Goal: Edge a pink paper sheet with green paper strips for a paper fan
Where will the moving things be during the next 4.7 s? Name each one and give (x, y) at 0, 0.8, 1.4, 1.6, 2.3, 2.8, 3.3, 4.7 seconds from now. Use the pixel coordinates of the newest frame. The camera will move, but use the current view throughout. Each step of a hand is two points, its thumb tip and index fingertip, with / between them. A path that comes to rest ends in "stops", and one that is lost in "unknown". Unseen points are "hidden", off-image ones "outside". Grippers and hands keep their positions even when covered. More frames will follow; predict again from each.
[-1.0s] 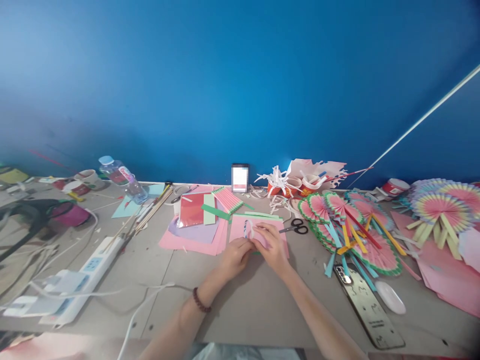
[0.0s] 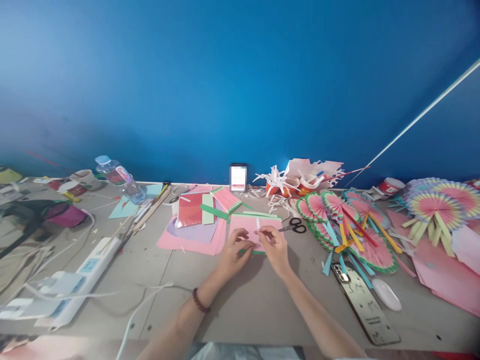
thin roll of double-sided tape: (259, 231) (255, 253) (256, 255) (256, 253) stops
short green paper strip: hidden (234, 238) (242, 235) (244, 236) stops
left hand: (250, 246)/(255, 246) (236, 230)/(234, 230) (242, 233)/(240, 233) (245, 236)/(242, 235) (248, 240)/(247, 241) (249, 241)/(249, 241) (248, 241)/(250, 241) (245, 236)/(245, 238)
right hand: (259, 233)/(259, 231) (254, 238)/(255, 238) (248, 241)/(249, 242) stops

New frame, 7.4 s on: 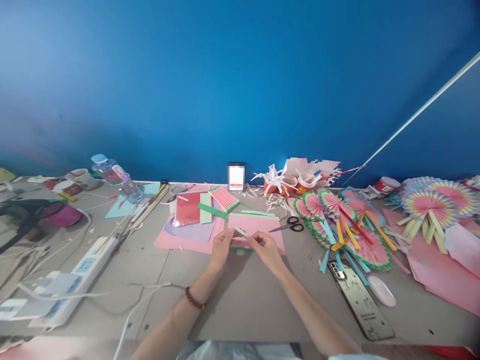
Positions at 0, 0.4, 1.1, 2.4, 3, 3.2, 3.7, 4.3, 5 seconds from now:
left hand: (235, 228)/(241, 232) (240, 232)/(241, 235) (240, 232)/(241, 236) (243, 235)/(242, 238) (246, 237)/(244, 239) (245, 236)/(244, 238) (242, 233)/(245, 240) stops

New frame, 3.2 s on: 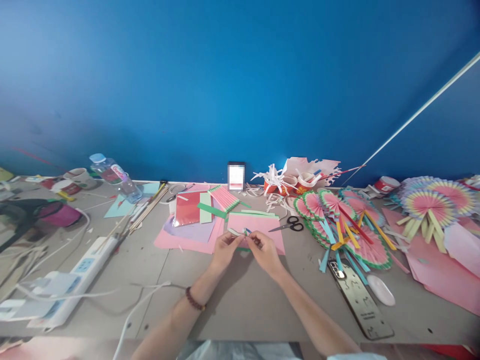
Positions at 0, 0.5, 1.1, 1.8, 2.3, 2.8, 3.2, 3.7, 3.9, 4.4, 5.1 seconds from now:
right hand: (248, 237)/(249, 243) (249, 237)/(249, 242) (249, 237)/(248, 242) (248, 237)/(248, 241) (248, 238)/(246, 236) (249, 237)/(245, 234) (248, 238)/(244, 237) (247, 241)/(241, 238) (247, 240)/(242, 237) stops

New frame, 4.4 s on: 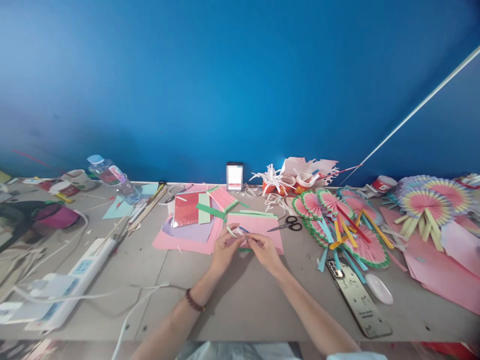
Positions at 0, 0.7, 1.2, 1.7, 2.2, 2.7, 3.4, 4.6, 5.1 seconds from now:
thin roll of double-sided tape: (249, 236) (252, 236) (269, 220) (258, 206) (251, 202) stops
short green paper strip: (233, 232) (243, 233) (238, 233) (237, 230) (241, 231) (250, 238) (246, 237) stops
left hand: (243, 238)/(244, 236) (246, 241)/(245, 241) (248, 240)/(247, 242) (248, 239)/(244, 234) (250, 243)/(240, 222) (256, 253)/(249, 226) (248, 240)/(248, 241) (239, 233)/(238, 235) (241, 235)/(241, 237)
right hand: (247, 238)/(241, 235) (248, 240)/(243, 236) (270, 222)/(267, 220) (259, 214)/(256, 214) (252, 208)/(248, 209) (247, 238)/(247, 242) (249, 241)/(250, 251) (251, 237)/(251, 244) (251, 237)/(251, 240)

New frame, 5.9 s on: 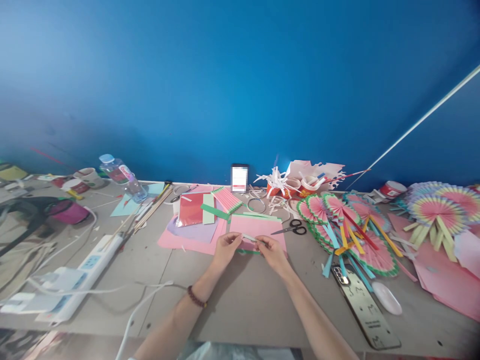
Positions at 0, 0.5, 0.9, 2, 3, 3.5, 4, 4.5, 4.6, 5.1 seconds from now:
short green paper strip: (249, 238) (251, 240) (250, 242) (251, 244) (246, 233) (247, 235) (258, 251) (264, 253) (274, 252) (270, 253)
white tape backing strip: hidden hidden hidden hidden (287, 175) (279, 181) hidden hidden hidden hidden
left hand: (244, 235)/(244, 239) (248, 238)/(248, 243) (251, 242)/(251, 243) (251, 245)/(253, 248) (240, 233)/(241, 238) (244, 235)/(244, 239) (255, 249)/(257, 253) (255, 251)/(261, 251) (255, 252)/(262, 251) (256, 259)/(263, 258)
right hand: (255, 241)/(252, 242) (254, 244)/(250, 238) (256, 241)/(251, 239) (256, 244)/(253, 246) (290, 175)/(289, 174) (280, 185)/(275, 184) (259, 247)/(256, 259) (269, 255)/(268, 257) (272, 251)/(272, 254) (272, 252)/(274, 255)

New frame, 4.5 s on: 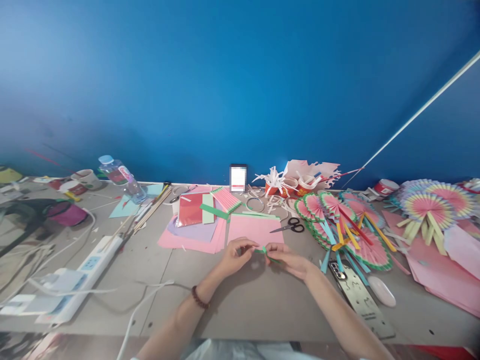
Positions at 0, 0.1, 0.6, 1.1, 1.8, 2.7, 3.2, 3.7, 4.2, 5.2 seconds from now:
short green paper strip: (263, 250) (273, 249) (269, 251) stops
left hand: (255, 249)/(260, 249) (255, 250)/(262, 249) (256, 257)/(262, 256) (255, 257)/(261, 255) (256, 258)/(263, 254) (254, 254)/(263, 248) (259, 261)/(266, 254) (252, 255)/(261, 243) (247, 253)/(258, 238) (249, 254)/(259, 251)

